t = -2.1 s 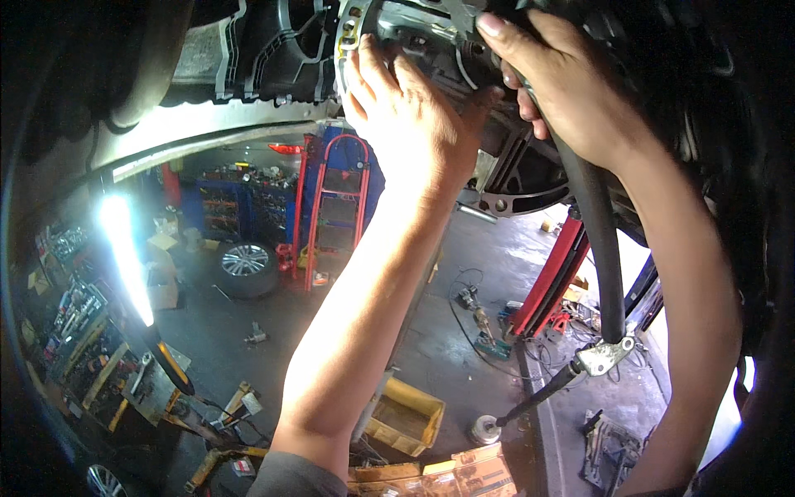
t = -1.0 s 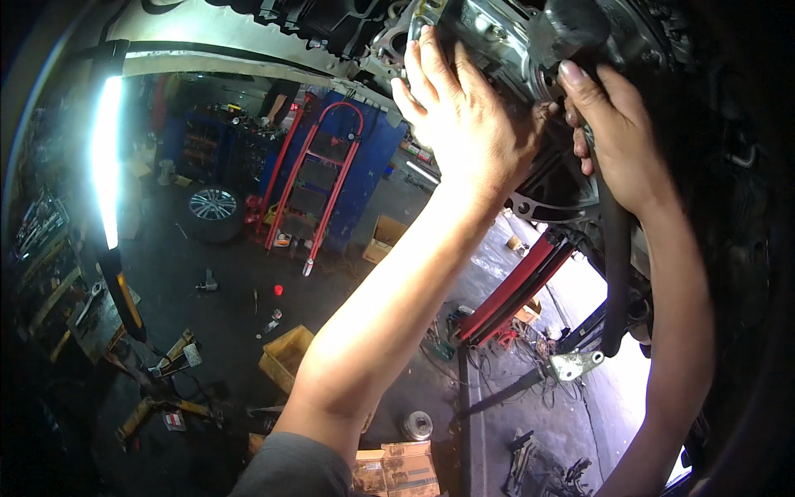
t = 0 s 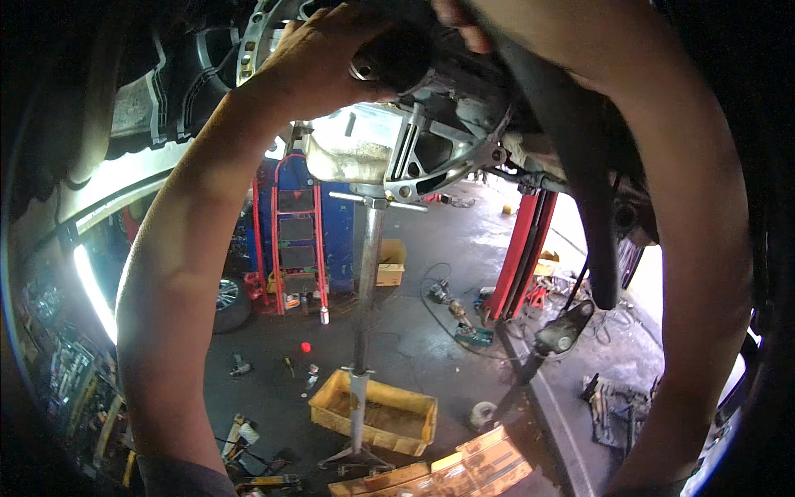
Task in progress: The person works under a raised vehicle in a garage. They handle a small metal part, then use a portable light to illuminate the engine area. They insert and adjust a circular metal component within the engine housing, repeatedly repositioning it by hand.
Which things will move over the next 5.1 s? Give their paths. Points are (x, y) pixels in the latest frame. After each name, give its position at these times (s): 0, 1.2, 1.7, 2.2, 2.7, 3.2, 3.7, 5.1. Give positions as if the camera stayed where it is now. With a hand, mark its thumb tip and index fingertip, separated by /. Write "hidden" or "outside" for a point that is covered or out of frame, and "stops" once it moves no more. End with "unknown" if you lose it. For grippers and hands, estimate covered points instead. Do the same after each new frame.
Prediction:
long-handled metal hammer: (569, 130) (445, 194) (438, 194) (447, 186) (440, 175) (452, 162) (456, 189) (416, 202)
left hand: (374, 94)/(383, 33) (394, 89)/(405, 21) (389, 89)/(400, 19) (388, 92)/(403, 18) (387, 93)/(398, 19) (379, 95)/(379, 20) (370, 85)/(378, 23) (371, 73)/(375, 12)
right hand: outside (458, 83)/(444, 107) (449, 79)/(433, 98) (462, 79)/(444, 102) (461, 72)/(441, 89) (443, 26)/(429, 60) (417, 51)/(431, 72) (418, 84)/(411, 112)

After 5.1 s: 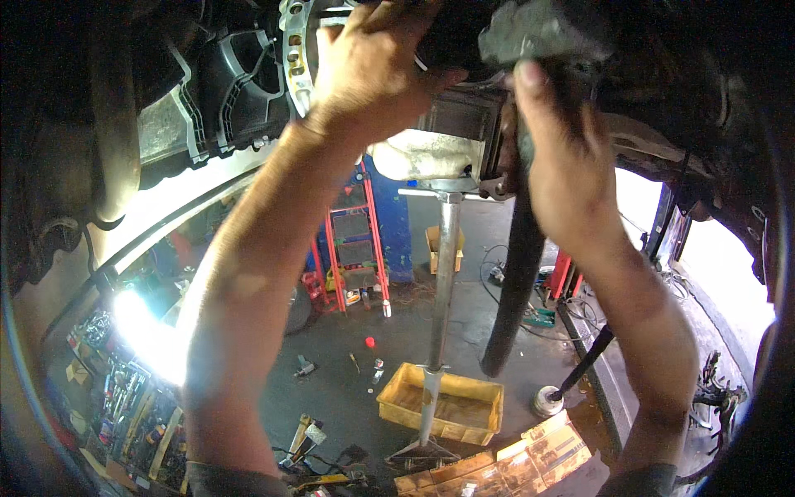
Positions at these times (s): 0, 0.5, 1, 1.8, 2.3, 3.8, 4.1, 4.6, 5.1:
long-handled metal hammer: (525, 205) (572, 116) (565, 93) (580, 96) (567, 110) (494, 246) (482, 248) (478, 250) (539, 217)
left hand: (440, 59)/outside (481, 81)/(408, 40) (487, 77)/(408, 36) (481, 81)/(410, 42) (476, 81)/(411, 48) (422, 19)/outside (431, 19)/(480, 2) (428, 18)/(482, 0) (458, 64)/(493, 2)
right hand: (518, 72)/(505, 102) outside/(466, 10) outside/(453, 5) outside/(461, 6) outside/(446, 29) (472, 119)/(473, 119) (439, 103)/(460, 101) (438, 98)/(451, 102) (561, 111)/(532, 125)

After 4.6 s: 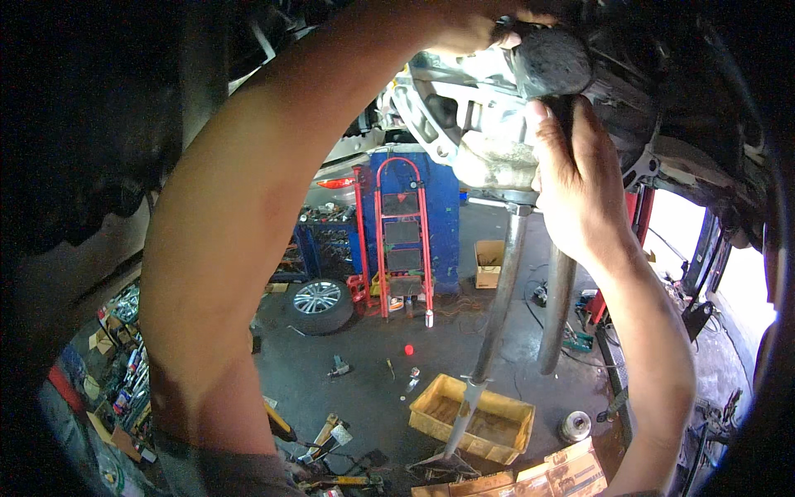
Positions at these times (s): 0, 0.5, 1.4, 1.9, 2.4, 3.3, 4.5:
long-handled metal hammer: (562, 258) (615, 231) (585, 232) (610, 216) (617, 203) (620, 186) (595, 213)
left hand: (513, 33)/(563, 22) (543, 81)/(572, 25) (526, 83)/(564, 21) (537, 85)/(573, 21) (532, 84)/(574, 20) (535, 93)/(532, 9) (538, 95)/(541, 15)
right hand: (537, 112)/(542, 116) (639, 135)/(610, 145) (606, 142)/(587, 146) (639, 123)/(603, 127) (661, 119)/(617, 112) (648, 34)/(621, 57) (625, 118)/(597, 132)

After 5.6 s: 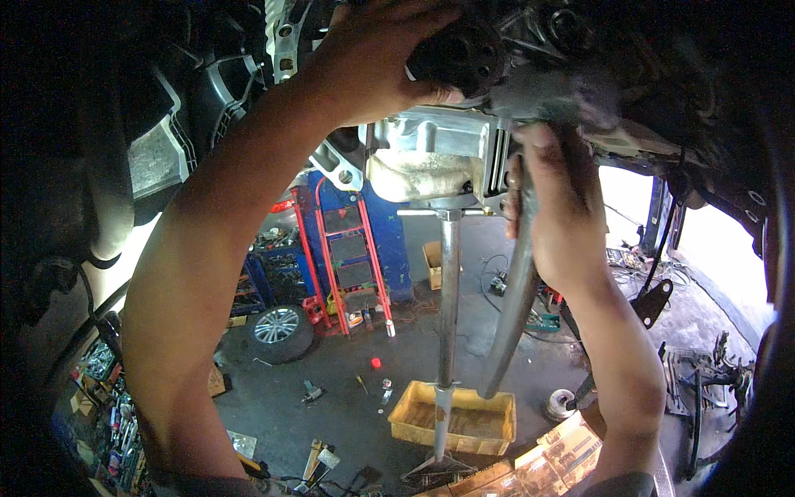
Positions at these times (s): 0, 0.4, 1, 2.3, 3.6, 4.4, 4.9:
long-handled metal hammer: (525, 230) (551, 215) (544, 151) (557, 174) (527, 147) (528, 137) (535, 139)
left hand: (448, 97)/(442, 6) (444, 96)/(446, 9) (446, 95)/(446, 12) (445, 96)/(440, 16) (440, 100)/(427, 19) (437, 101)/(416, 52) (439, 98)/(421, 36)
right hand: (525, 127)/(508, 148) (531, 90)/(524, 128) (517, 2)/(503, 2) (543, 53)/(527, 65) (481, 4)/(488, 19) outside/(442, 29) outside/(463, 19)

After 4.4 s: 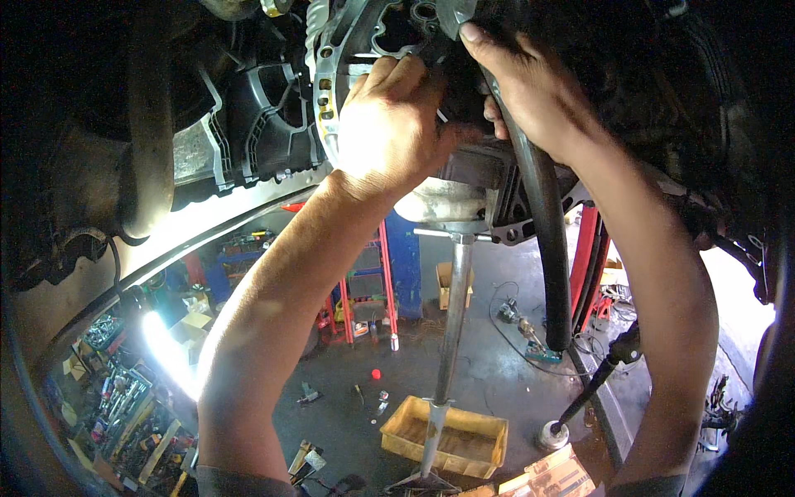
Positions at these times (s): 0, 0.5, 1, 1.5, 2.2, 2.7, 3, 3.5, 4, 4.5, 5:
long-handled metal hammer: (537, 174) (542, 176) (557, 185) (535, 182) (537, 267) (525, 274) (529, 263) (519, 274) (538, 235) (565, 178) (545, 160)
left hand: (459, 132)/(443, 85) (461, 129)/(450, 70) (464, 128)/(462, 48) (466, 129)/(459, 52) (439, 100)/(463, 47) (441, 104)/(462, 47) (446, 93)/(471, 48) (450, 91)/(481, 49) (453, 104)/(468, 47) (517, 160)/(492, 125) (538, 185)/(507, 144)
right hand: (454, 32)/(469, 66) (480, 30)/(488, 57) (532, 55)/(528, 52) (513, 39)/(503, 46) (538, 168)/(516, 182) (532, 171)/(523, 200) (525, 170)/(511, 190) (516, 175)/(504, 192) (494, 108)/(488, 119) (452, 57)/(480, 99) (427, 69)/(460, 100)

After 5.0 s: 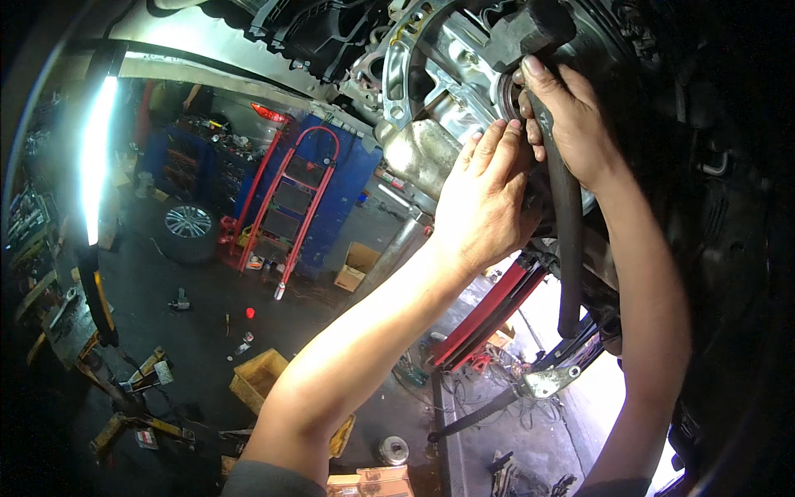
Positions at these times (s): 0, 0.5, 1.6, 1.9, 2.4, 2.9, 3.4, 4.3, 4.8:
long-handled metal hammer: (563, 180) (561, 172) (532, 270) (513, 261) (509, 252) (512, 270) (550, 246) (560, 228) (565, 214)
left hand: (529, 203)/(528, 156) (534, 209)/(531, 152) (453, 262)/(454, 196) (447, 373)/(446, 317) (472, 352)/(457, 321) (472, 361)/(462, 332) (514, 341)/(499, 313) (538, 138)/(546, 71) (527, 137)/(542, 69)
right hand: (530, 57)/(525, 97) (533, 58)/(526, 95) (586, 180)/(546, 181) (563, 168)/(530, 175) (556, 161)/(526, 169) (570, 184)/(532, 214) (597, 156)/(571, 168) (609, 137)/(575, 144) (605, 117)/(576, 128)

